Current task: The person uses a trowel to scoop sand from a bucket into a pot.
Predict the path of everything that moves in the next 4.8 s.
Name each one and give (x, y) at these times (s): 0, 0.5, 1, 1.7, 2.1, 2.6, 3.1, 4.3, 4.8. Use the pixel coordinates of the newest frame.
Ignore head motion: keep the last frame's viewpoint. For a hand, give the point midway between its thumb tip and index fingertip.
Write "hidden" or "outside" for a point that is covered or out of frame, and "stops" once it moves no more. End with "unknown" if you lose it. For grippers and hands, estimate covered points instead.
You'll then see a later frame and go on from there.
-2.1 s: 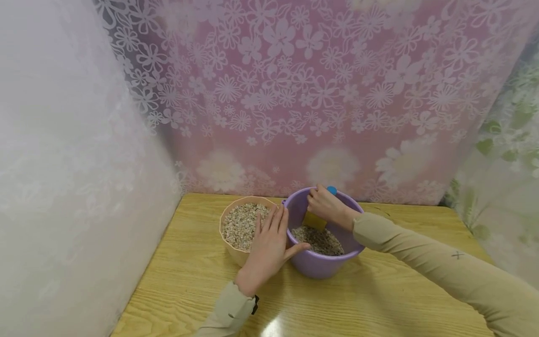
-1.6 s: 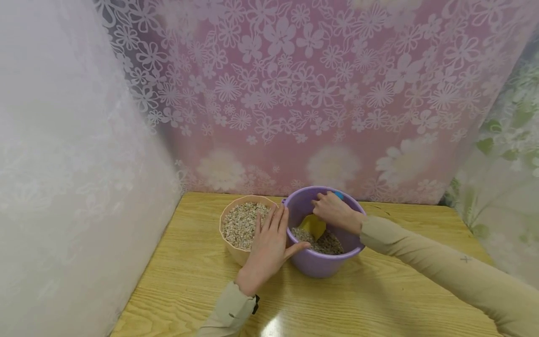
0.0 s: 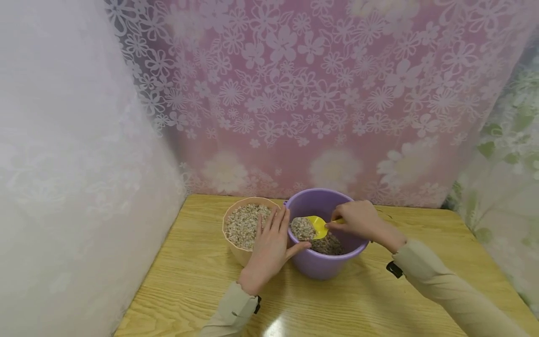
yellow plastic trowel with blue handle tip: (321, 227) (327, 219) (329, 221) (330, 222) (330, 222) (330, 215) (302, 199) (265, 207) (275, 196)
right hand: (335, 227) (343, 221) (345, 222) (347, 223) (347, 223) (347, 218) (320, 204) (278, 204) (292, 185)

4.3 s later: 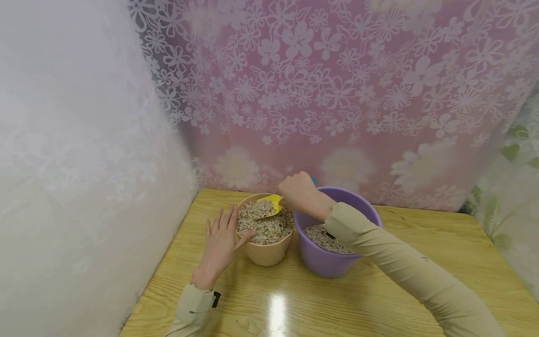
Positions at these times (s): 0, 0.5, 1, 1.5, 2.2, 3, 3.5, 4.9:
yellow plastic trowel with blue handle tip: (277, 203) (287, 193) (307, 187) (346, 203) (348, 228) (339, 239) (330, 236) (334, 217)
right hand: (290, 201) (305, 182) (326, 187) (364, 202) (354, 210) (351, 234) (340, 234) (351, 220)

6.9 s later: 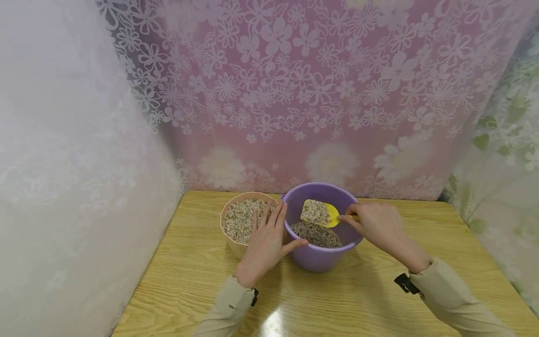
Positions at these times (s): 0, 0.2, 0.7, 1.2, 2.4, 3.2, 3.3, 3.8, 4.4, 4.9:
yellow plastic trowel with blue handle tip: (332, 215) (332, 213) (314, 203) (273, 203) (272, 206) (275, 186) (278, 183) (299, 178) (326, 197) (326, 211)
right hand: (349, 221) (349, 218) (331, 208) (289, 209) (289, 208) (293, 179) (295, 179) (320, 175) (342, 191) (340, 200)

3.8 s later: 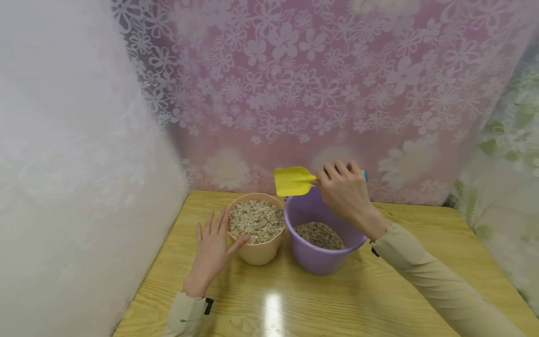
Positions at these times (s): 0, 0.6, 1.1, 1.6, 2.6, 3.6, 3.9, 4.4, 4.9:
yellow plastic trowel with blue handle tip: (303, 180) (329, 199) (330, 213) (335, 228) (324, 241) (316, 225) (317, 223) (326, 219) (329, 219)
left hand: (244, 222) (247, 218) (284, 216) (306, 222) unknown
right hand: (324, 177) (346, 193) (344, 202) (340, 212) (337, 240) (329, 224) (332, 222) (341, 220) (346, 221)

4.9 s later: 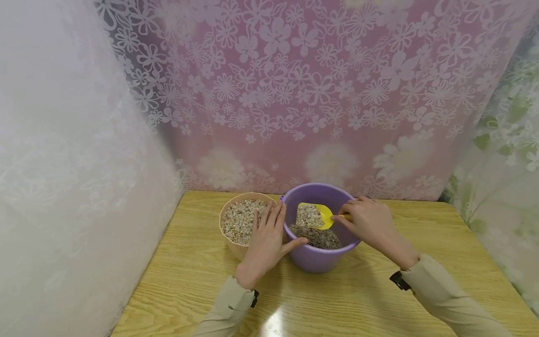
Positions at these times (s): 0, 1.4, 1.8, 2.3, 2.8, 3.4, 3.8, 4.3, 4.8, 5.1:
yellow plastic trowel with blue handle tip: (325, 217) (327, 217) (319, 208) (282, 205) (262, 214) (265, 210) (264, 209) (264, 210) (268, 206) (274, 193)
right hand: (341, 219) (343, 220) (335, 211) (297, 208) (281, 216) (284, 206) (280, 201) (281, 200) (284, 195) (289, 179)

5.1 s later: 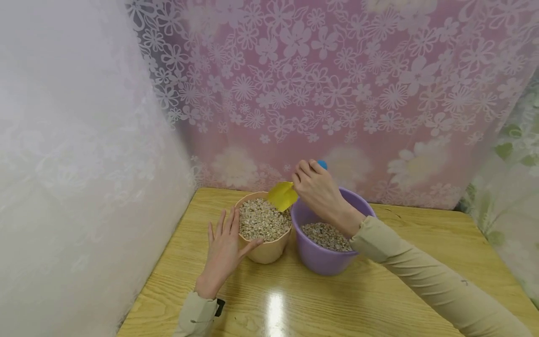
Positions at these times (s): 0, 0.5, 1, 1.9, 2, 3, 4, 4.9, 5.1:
yellow plastic trowel with blue handle tip: (288, 193) (315, 187) (344, 208) (341, 219) (343, 222) (335, 241) (324, 229) (338, 216) (342, 218)
right hand: (304, 180) (336, 182) (362, 200) (348, 200) (347, 202) (347, 232) (337, 223) (355, 218) (358, 219)

